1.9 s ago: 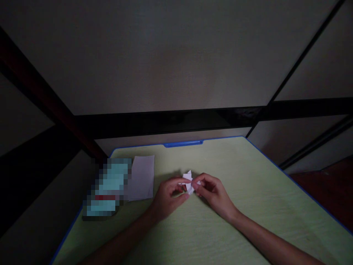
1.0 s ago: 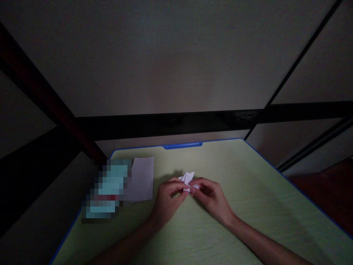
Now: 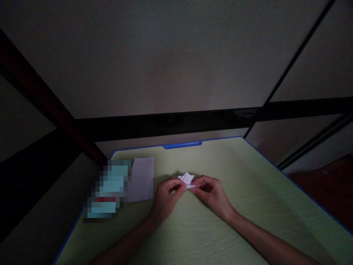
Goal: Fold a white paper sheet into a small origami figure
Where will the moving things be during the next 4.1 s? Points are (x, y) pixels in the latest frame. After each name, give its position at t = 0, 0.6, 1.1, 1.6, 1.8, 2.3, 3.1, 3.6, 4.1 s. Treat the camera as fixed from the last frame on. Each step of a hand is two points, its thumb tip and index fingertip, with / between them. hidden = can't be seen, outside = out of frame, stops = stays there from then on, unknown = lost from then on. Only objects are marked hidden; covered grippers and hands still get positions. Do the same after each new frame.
left hand: (185, 187)/(186, 188) (185, 186)/(185, 189) (186, 188)/(186, 189) (188, 189)/(176, 180) (185, 184)/(177, 178) (174, 181)/(173, 181) (182, 190)/(187, 189) (181, 190)/(185, 188) (179, 206)/(186, 195)
right hand: (189, 190)/(192, 187) (191, 189)/(193, 188) (190, 190)/(196, 187) (191, 191)/(205, 187) (191, 186)/(197, 182) (197, 188)/(192, 185) (194, 187)/(190, 188) (195, 188)/(193, 185) (201, 205)/(192, 193)

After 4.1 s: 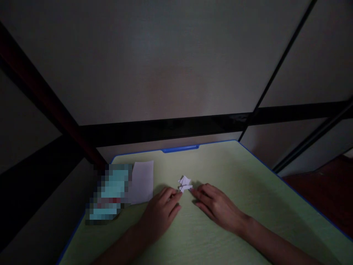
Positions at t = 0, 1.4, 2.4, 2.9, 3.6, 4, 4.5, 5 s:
small white origami figure: (185, 183) (185, 183) (184, 182) (185, 179) (200, 156) stops
left hand: (177, 206)/(184, 195) (175, 179)/(178, 179) (169, 184)/(173, 186) (166, 183)/(168, 187) (166, 184)/(168, 188) (167, 184)/(169, 188) (168, 186)/(172, 190) (139, 197)/(147, 179)
right hand: (197, 204)/(190, 193) (199, 185)/(198, 187) (195, 188)/(189, 184) (194, 181)/(188, 180) (207, 155)/(200, 153) (207, 157)/(208, 167) (190, 187)/(190, 196) (189, 191)/(187, 192)

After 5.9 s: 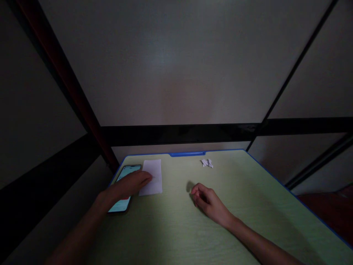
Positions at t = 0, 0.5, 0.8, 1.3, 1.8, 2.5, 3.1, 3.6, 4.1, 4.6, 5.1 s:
white rectangular paper sheet: (151, 177) (195, 187) (194, 191) (193, 194) (193, 195) (185, 187) (188, 185) (195, 204) (190, 209) stops
left hand: (151, 179)/(153, 181) (174, 173)/(177, 176) (178, 181)/(180, 184) (176, 180)/(177, 182) (173, 180)/(174, 182) (168, 176)/(167, 181) (174, 178)/(169, 185) (182, 186)/(182, 190) (190, 194)/(185, 199) (187, 189)/(187, 199) (189, 193)/(185, 202)

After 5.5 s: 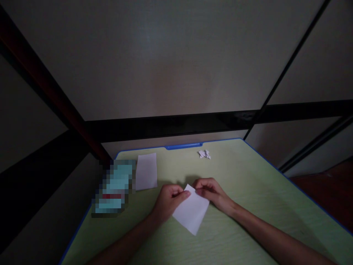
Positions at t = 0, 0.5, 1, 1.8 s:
white rectangular paper sheet: (191, 210) (193, 215) (194, 192) (190, 191)
left hand: (190, 192)/(184, 202) (192, 197)/(187, 206) (188, 190)/(186, 190) (183, 185)/(181, 189)
right hand: (196, 192)/(200, 198) (190, 192)/(193, 191) (198, 177)/(198, 181) (197, 177)/(197, 182)

